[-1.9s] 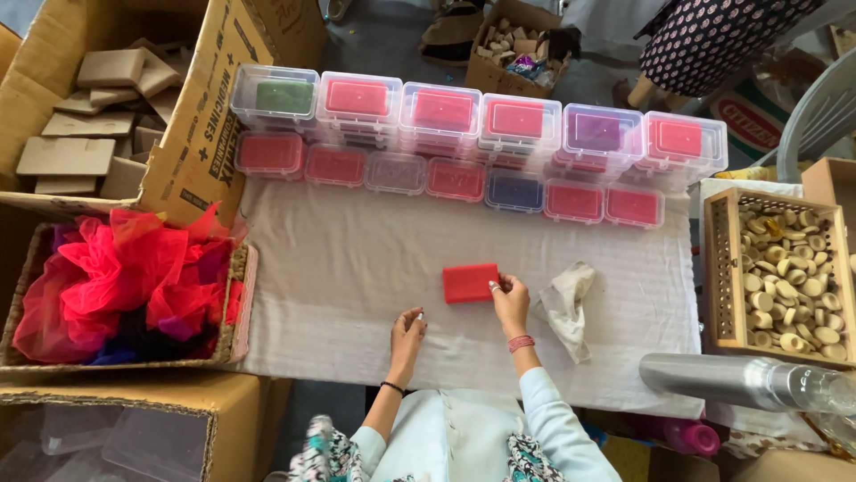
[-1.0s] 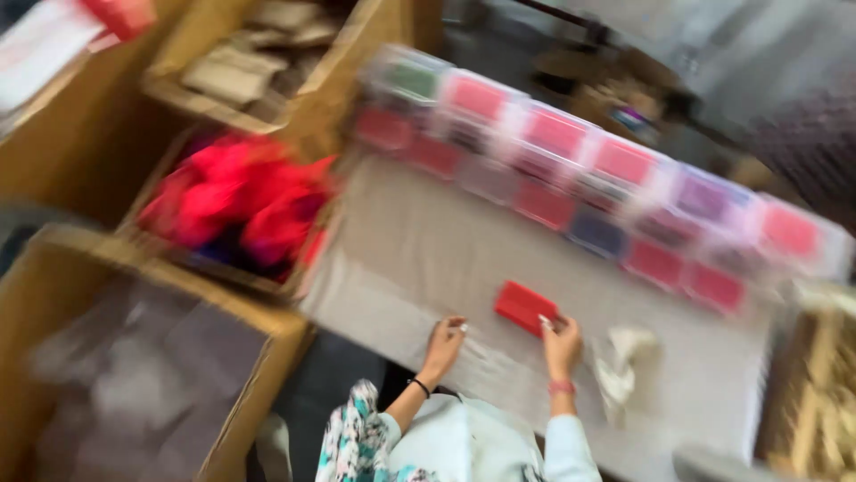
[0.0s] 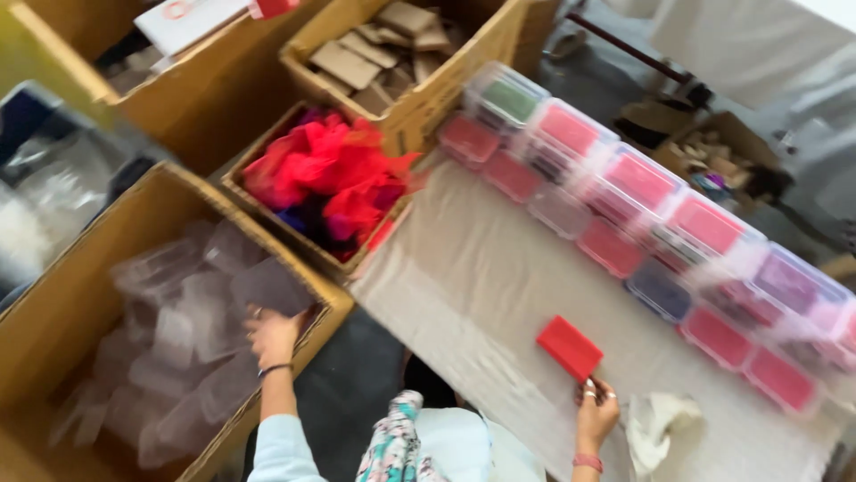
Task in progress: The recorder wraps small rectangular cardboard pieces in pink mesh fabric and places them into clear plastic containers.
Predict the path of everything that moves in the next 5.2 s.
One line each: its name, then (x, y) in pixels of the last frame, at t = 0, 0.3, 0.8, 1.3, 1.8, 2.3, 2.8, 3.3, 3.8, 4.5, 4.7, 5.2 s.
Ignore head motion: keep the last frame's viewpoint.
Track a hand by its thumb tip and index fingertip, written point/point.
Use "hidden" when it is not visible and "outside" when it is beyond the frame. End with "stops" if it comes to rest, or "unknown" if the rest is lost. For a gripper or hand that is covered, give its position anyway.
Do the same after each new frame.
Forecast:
clear plastic container with hinged lid: (272, 289) (260, 291) (513, 321) (543, 334) (550, 343) (558, 340) (555, 329) (581, 351) (556, 326) (566, 320) (528, 322) (541, 339)
white wiping cloth: (662, 427) (662, 427) (679, 424) (549, 346) (596, 317) (629, 339) (593, 335) (596, 361) (625, 394) (567, 315) (609, 328) (612, 318)
left hand: (312, 308)/(242, 306) (292, 301)/(213, 307) (496, 350)/(478, 277) (519, 354)/(543, 352) (507, 347)/(533, 349) (516, 339)/(554, 316) (507, 333)/(557, 305) (544, 360)/(546, 297) (509, 313)/(526, 311) (497, 302)/(531, 319) (509, 299)/(532, 303) (509, 327)/(532, 327)
right hand: (592, 382)/(593, 378) (592, 393)/(593, 388) (643, 431)/(673, 419) (541, 386)/(535, 355) (551, 345)/(557, 326) (623, 371)/(632, 345) (592, 367)/(596, 336) (640, 374)/(614, 353) (633, 377)/(625, 392) (531, 357)/(527, 332) (560, 359)/(565, 334) (610, 353)/(614, 335)

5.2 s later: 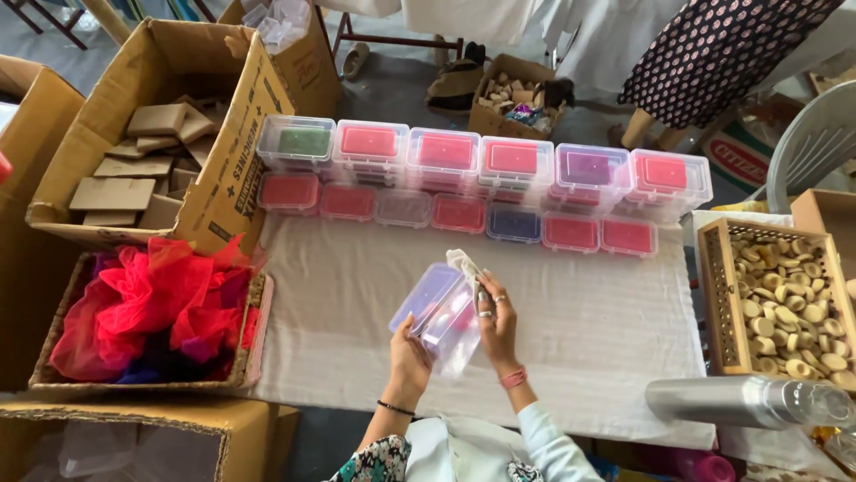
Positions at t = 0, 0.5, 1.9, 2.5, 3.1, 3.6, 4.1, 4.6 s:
red wrapped rectangular block: (464, 316) (464, 316) (464, 316) (464, 316) (472, 302) (474, 311) (500, 297) (437, 326)
clear plastic container with hinged lid: (439, 319) (430, 298) (428, 322) (410, 293) (398, 332) (406, 337) (433, 328) (462, 324)
white wiping cloth: (465, 269) (431, 322) (478, 277) (430, 310) (562, 325) stops
left hand: (407, 328)/(422, 316) (388, 310)/(421, 288) (428, 345)/(423, 299) (388, 315)/(392, 288) (442, 358)/(422, 313) (365, 356)/(347, 339) (394, 356)/(375, 343) (436, 359)/(416, 350)
right hand: (479, 297)/(474, 281) (439, 356)/(431, 337) (480, 293)/(475, 277) (436, 363)/(415, 334) (496, 316)/(497, 297) (478, 318)/(469, 292) (505, 306)/(508, 283) (447, 333)/(445, 306)

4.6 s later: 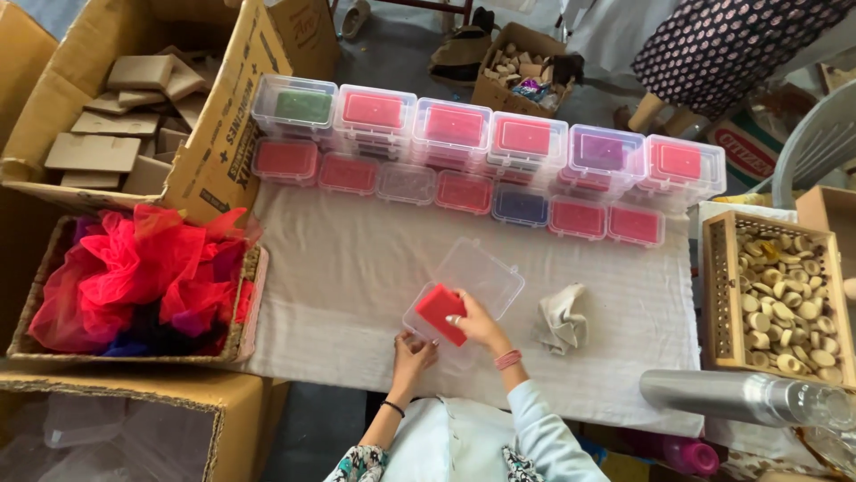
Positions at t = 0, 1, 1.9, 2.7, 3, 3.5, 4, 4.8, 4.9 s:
red wrapped rectangular block: (443, 313) (427, 320) (425, 324) (440, 328) (440, 328) (440, 328) (438, 326) (311, 109) (312, 104)
clear plastic container with hinged lid: (459, 308) (453, 305) (454, 306) (453, 308) (445, 310) (439, 321) (436, 316) (299, 99) (302, 96)
left hand: (433, 342)/(411, 332) (434, 341)/(408, 333) (432, 343)/(409, 336) (435, 337)/(409, 328) (435, 337)/(407, 331) (407, 332)/(397, 316) (420, 341)/(402, 320) (321, 135)/(315, 147) (321, 129)/(313, 141)
right hand: (446, 317)/(445, 290) (435, 331)/(448, 302) (428, 326)/(446, 314) (490, 275)/(507, 257) (505, 287)/(492, 285) (447, 367)/(452, 342) (451, 361)/(457, 347) stops

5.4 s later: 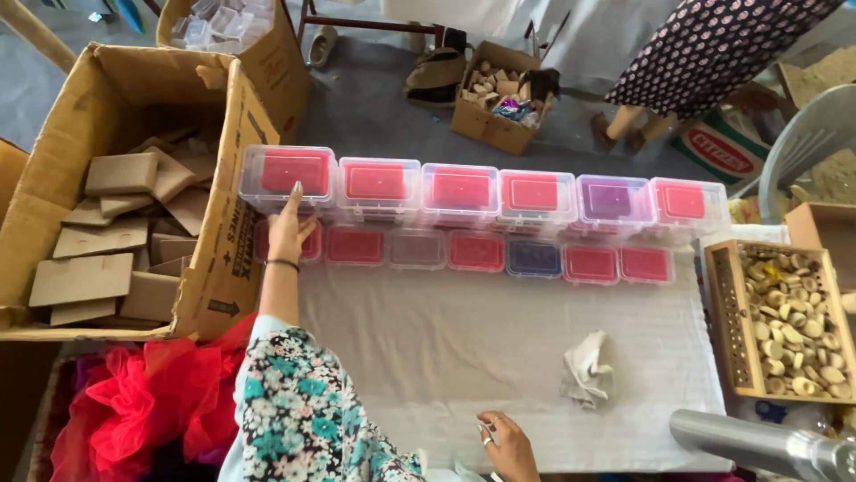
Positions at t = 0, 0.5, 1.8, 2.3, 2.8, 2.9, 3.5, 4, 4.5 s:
red wrapped rectangular block: (294, 173) (322, 181) stops
clear plastic container with hinged lid: (288, 177) (317, 186) stops
left hand: (301, 197)/(297, 208) (329, 426)/(322, 411) unknown
right hand: (483, 430)/(481, 418) (470, 422)/(465, 412) (460, 473)/(454, 460) (364, 345)/(349, 342) (130, 295)/(83, 237) (158, 292)/(97, 223) (187, 263)/(146, 234) (183, 291)/(149, 273) (297, 328)/(288, 304)

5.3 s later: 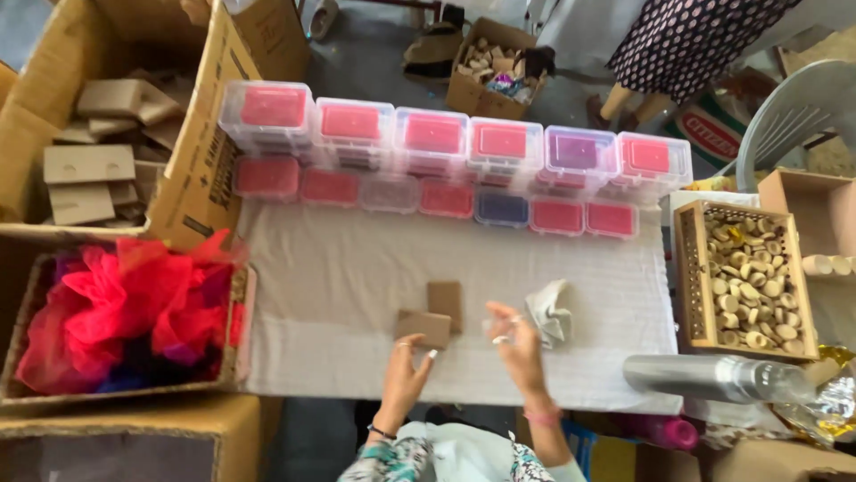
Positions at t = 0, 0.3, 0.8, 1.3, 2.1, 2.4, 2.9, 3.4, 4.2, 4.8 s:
white wiping cloth: (550, 312) (550, 312) (550, 312) (550, 312) (427, 300) (429, 301) (442, 271) (450, 295) (426, 305) (434, 292)
brown rectangular cardboard piece: (423, 329) (437, 322) (437, 322) (438, 333) (451, 295) (418, 282) (420, 288) (430, 305) (420, 295) (440, 328)
left hand: (434, 360)/(426, 340) (442, 347)/(430, 330) (438, 346)/(428, 329) (442, 347)/(434, 318) (423, 294)/(455, 292) (403, 284)/(434, 276) (411, 289)/(443, 281) (418, 296)/(425, 291) (405, 300)/(425, 287) (427, 302)/(449, 293)

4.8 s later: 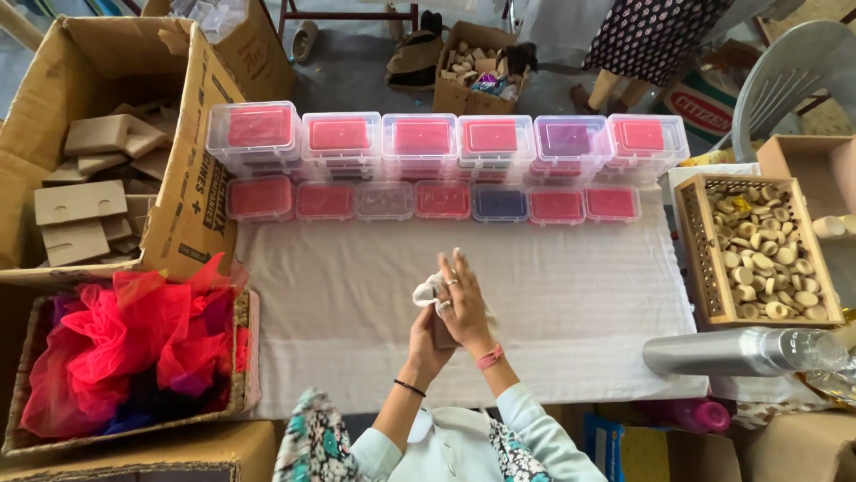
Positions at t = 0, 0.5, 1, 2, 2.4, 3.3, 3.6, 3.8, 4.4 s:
white wiping cloth: (433, 293) (434, 290) (431, 307) (459, 275) (422, 321) (442, 281) (444, 302) (417, 316) (426, 302)
brown rectangular cardboard piece: (441, 328) (441, 327) (427, 287) (437, 299) (423, 289) (450, 327) (420, 303) (413, 303) (440, 323)
left hand: (427, 305)/(448, 295) (414, 305)/(436, 294) (430, 304)/(435, 286) (426, 295)/(437, 307) (414, 294)/(421, 277) (440, 302)/(452, 317) (411, 296)/(423, 304) (411, 299)/(410, 285) (425, 305)/(441, 310)
right hand: (437, 302)/(432, 266) (450, 298)/(444, 269) (434, 330)/(428, 299) (459, 290)/(452, 290) (434, 345)/(435, 309) (466, 283)/(455, 287) (456, 315)/(446, 319) (426, 339)/(425, 310) (432, 298)/(431, 281)

